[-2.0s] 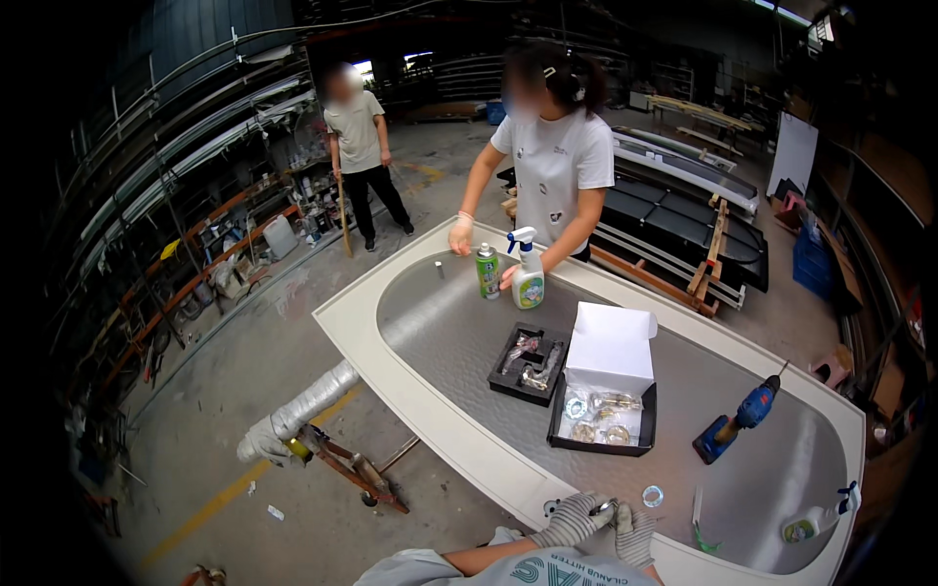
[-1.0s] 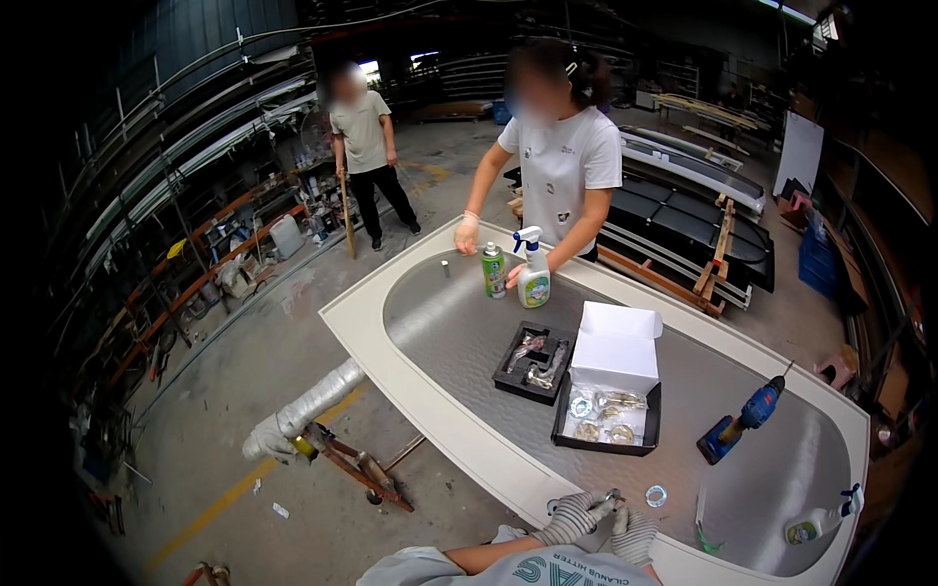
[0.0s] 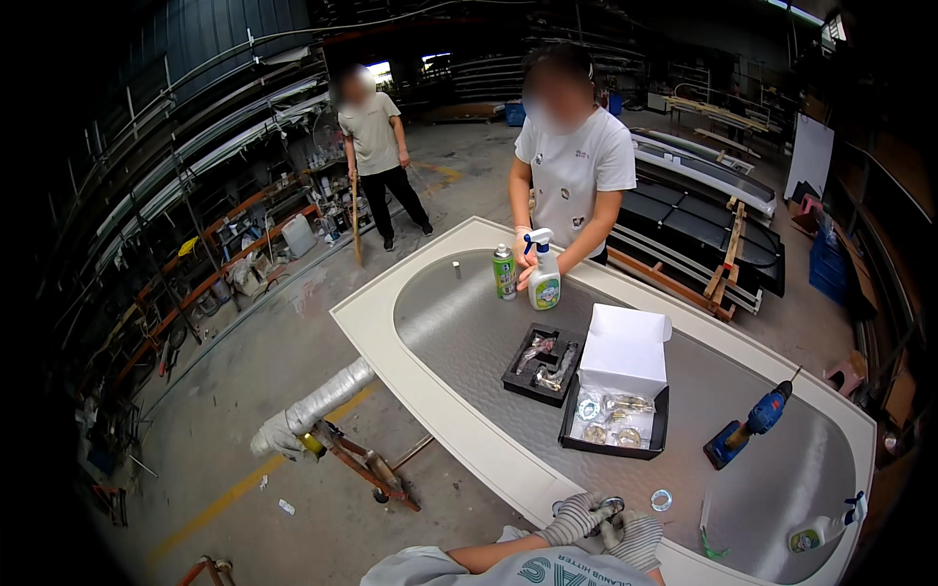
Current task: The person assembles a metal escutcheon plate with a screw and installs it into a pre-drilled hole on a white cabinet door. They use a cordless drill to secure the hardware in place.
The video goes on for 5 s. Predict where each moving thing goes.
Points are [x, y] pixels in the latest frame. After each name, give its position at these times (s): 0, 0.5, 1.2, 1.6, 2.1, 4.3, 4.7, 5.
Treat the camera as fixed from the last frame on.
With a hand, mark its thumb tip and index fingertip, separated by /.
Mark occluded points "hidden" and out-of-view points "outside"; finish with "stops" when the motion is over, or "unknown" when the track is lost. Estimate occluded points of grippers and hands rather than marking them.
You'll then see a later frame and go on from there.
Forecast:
silver escutcheon plate with posts: [613, 505] [617, 504] [627, 507] [624, 508] [625, 508] [517, 519] [489, 521] [481, 526]
left hand: [614, 510]/[607, 508] [621, 510]/[610, 510] [622, 523]/[624, 511] [619, 522]/[621, 511] [617, 524]/[620, 511] [509, 525]/[519, 519] [493, 529]/[500, 519] [486, 533]/[496, 523]
right hand: [600, 527]/[616, 525] [617, 518]/[624, 524] [633, 514]/[629, 517] [634, 512]/[623, 515] [631, 515]/[620, 520] [502, 527]/[520, 523] [488, 524]/[500, 528] [483, 525]/[493, 532]

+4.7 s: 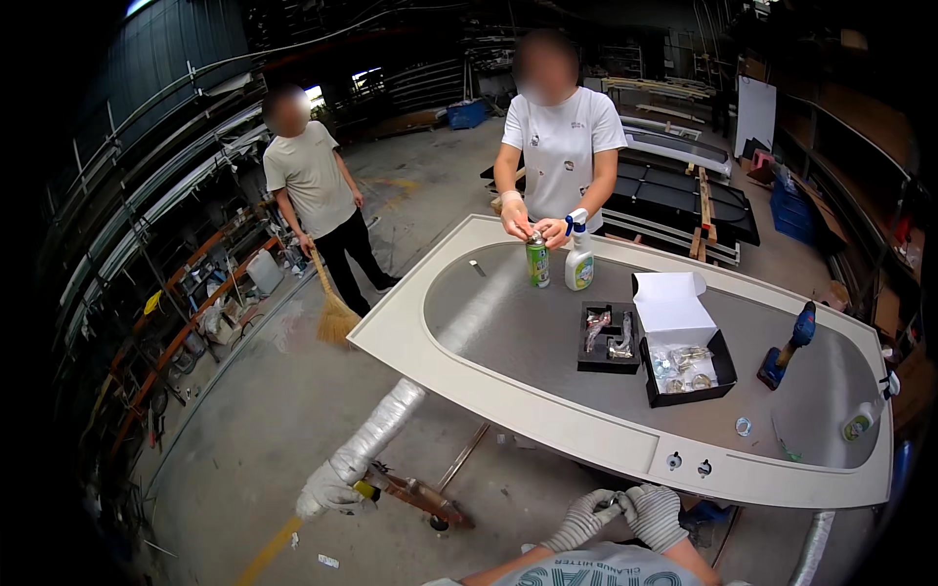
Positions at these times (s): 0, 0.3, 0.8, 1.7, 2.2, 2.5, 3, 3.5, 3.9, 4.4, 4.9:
silver escutcheon plate with posts: [613, 500] [610, 507] [648, 498] [651, 491] [648, 493] [653, 494] [653, 497] [647, 497] [652, 492] [648, 490] [657, 488]
left hand: [617, 507]/[615, 496] [616, 512]/[616, 501] [655, 506]/[651, 494] [651, 499]/[654, 491] [651, 504]/[653, 494] [655, 509]/[659, 494] [650, 514]/[657, 494] [639, 508]/[646, 497] [648, 506]/[649, 489] [645, 504]/[648, 484] [650, 506]/[656, 483]
right hand: [621, 500]/[630, 501] [618, 503]/[627, 507] [658, 501]/[664, 509] [658, 498]/[667, 501] [653, 500]/[664, 507] [661, 496]/[664, 502] [663, 499]/[667, 501] [647, 517]/[658, 505] [655, 506]/[663, 506] stops

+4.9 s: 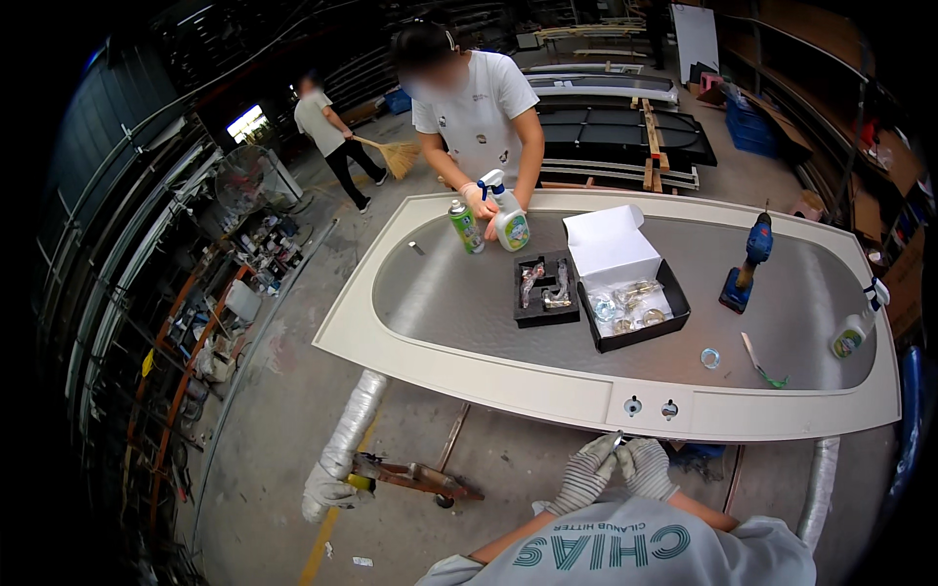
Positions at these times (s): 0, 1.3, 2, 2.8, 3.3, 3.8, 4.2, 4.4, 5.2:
silver escutcheon plate with posts: [619, 438] [620, 448] [613, 452] [611, 478] [601, 392] [641, 421] [644, 464] [652, 446] [618, 436]
left hand: [613, 458]/[615, 433] [616, 464]/[618, 444] [606, 463]/[614, 453] [604, 477]/[614, 465] [591, 391]/[600, 376] [632, 419]/[634, 402] [639, 454]/[637, 447] [634, 446]/[637, 449] [611, 427]/[614, 435]
right hand: [620, 453]/[625, 458] [621, 466]/[633, 470] [608, 467]/[618, 463] [612, 488]/[628, 472] [620, 475]/[631, 459] [665, 409]/[650, 405] [651, 459]/[644, 449] [661, 440]/[654, 437] [663, 452]/[657, 454]

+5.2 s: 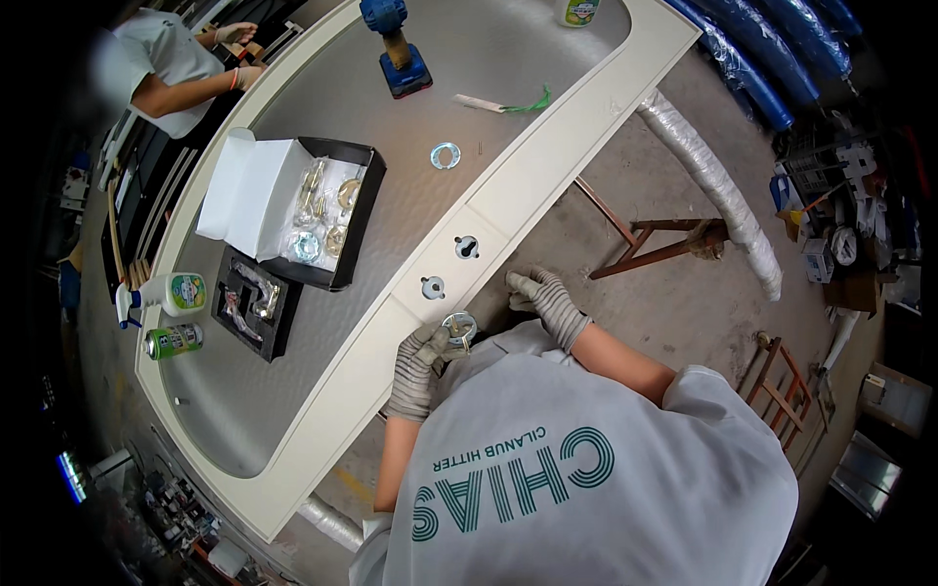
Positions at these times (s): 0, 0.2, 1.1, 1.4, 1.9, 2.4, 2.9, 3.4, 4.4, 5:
silver escutcheon plate with posts: [459, 328] [419, 340] [495, 290] [520, 306] [527, 307] [515, 292] hidden hidden hidden hidden
left hand: [443, 333]/[455, 329] [402, 350]/[413, 343] [486, 307]/[489, 289] [513, 315]/[503, 284] [507, 311]/[511, 300] [504, 298]/[505, 293] [452, 277]/[460, 270] [450, 282]/[459, 273] [443, 285]/[456, 272] [471, 292]/[467, 266]
right hand: [509, 276]/[506, 278] [505, 264]/[497, 268] [527, 271]/[516, 279] [520, 272]/[510, 274] [533, 301]/[522, 297] [515, 289]/[511, 291] [529, 281]/[527, 286] [533, 280]/[527, 286] [539, 284]/[534, 290] [540, 279]/[536, 284]

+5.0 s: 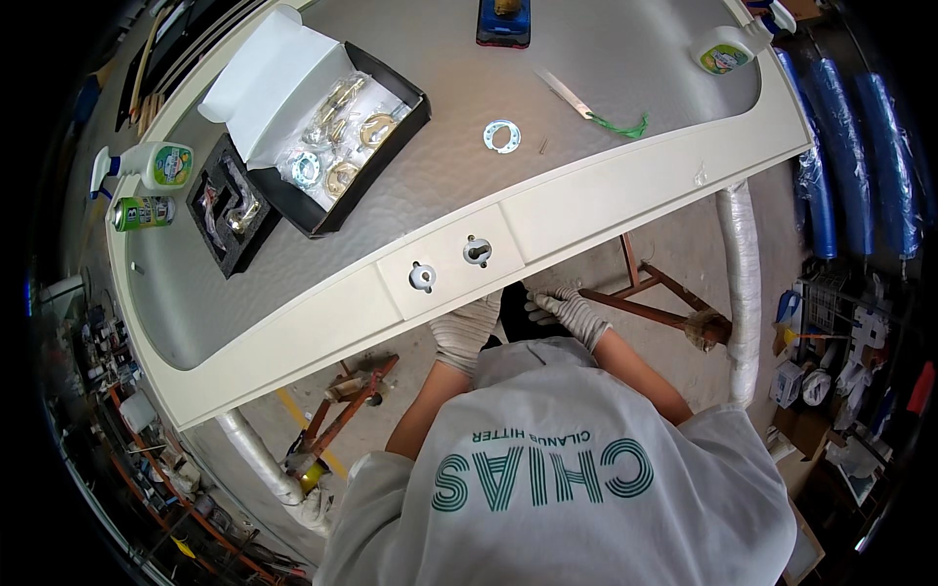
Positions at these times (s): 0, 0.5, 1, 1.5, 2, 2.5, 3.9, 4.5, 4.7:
flat silver mounting ring: [501, 136] [501, 136] [501, 136] [501, 136] [501, 136] [501, 136] [497, 139] [479, 253] [481, 249]
left hand: [461, 281]/[470, 255] [458, 304]/[471, 264] [443, 276]/[458, 252] [464, 278]/[477, 253] [464, 296]/[488, 265] [457, 284]/[454, 261] [467, 279]/[461, 258] [466, 279]/[466, 251] [465, 280]/[467, 250]
right hand: [535, 298]/[529, 298] [513, 270]/[511, 241] [496, 279]/[493, 243] [507, 252]/[504, 222] [445, 321]/[433, 296] [567, 157]/[561, 141] [502, 161]/[500, 122] [502, 261]/[479, 218] [500, 270]/[482, 224]

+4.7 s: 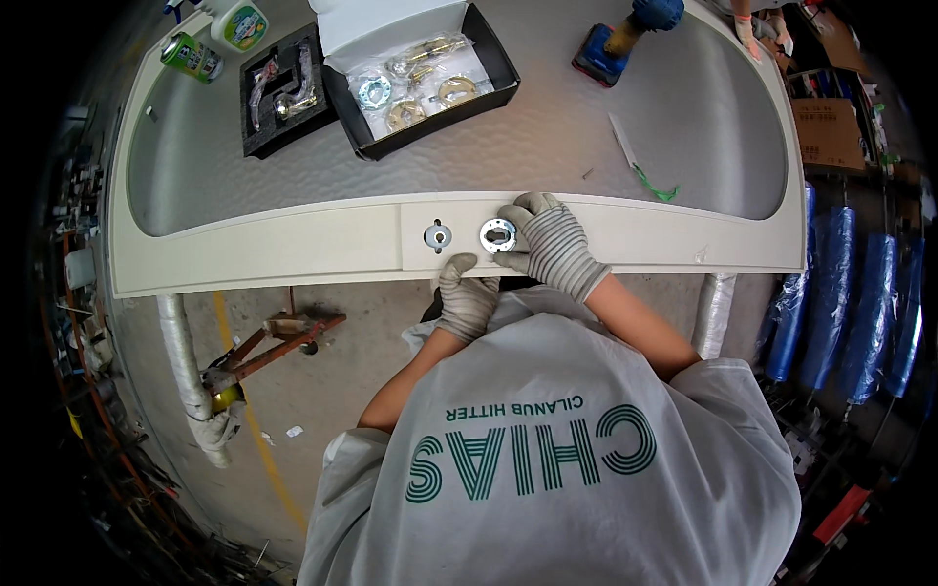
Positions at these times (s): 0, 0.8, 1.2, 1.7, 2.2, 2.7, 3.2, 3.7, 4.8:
small metal screw: [588, 173] [588, 173] [588, 173] [588, 173] [588, 173] [588, 173] [588, 173] hidden [510, 213]
right hand: [506, 261]/[507, 215] [506, 261]/[505, 215] [505, 264]/[505, 217] [503, 262]/[504, 218] [503, 262]/[504, 219] [502, 263]/[502, 218] [502, 262]/[505, 212] [590, 174]/[576, 166] [516, 212]/[513, 202]

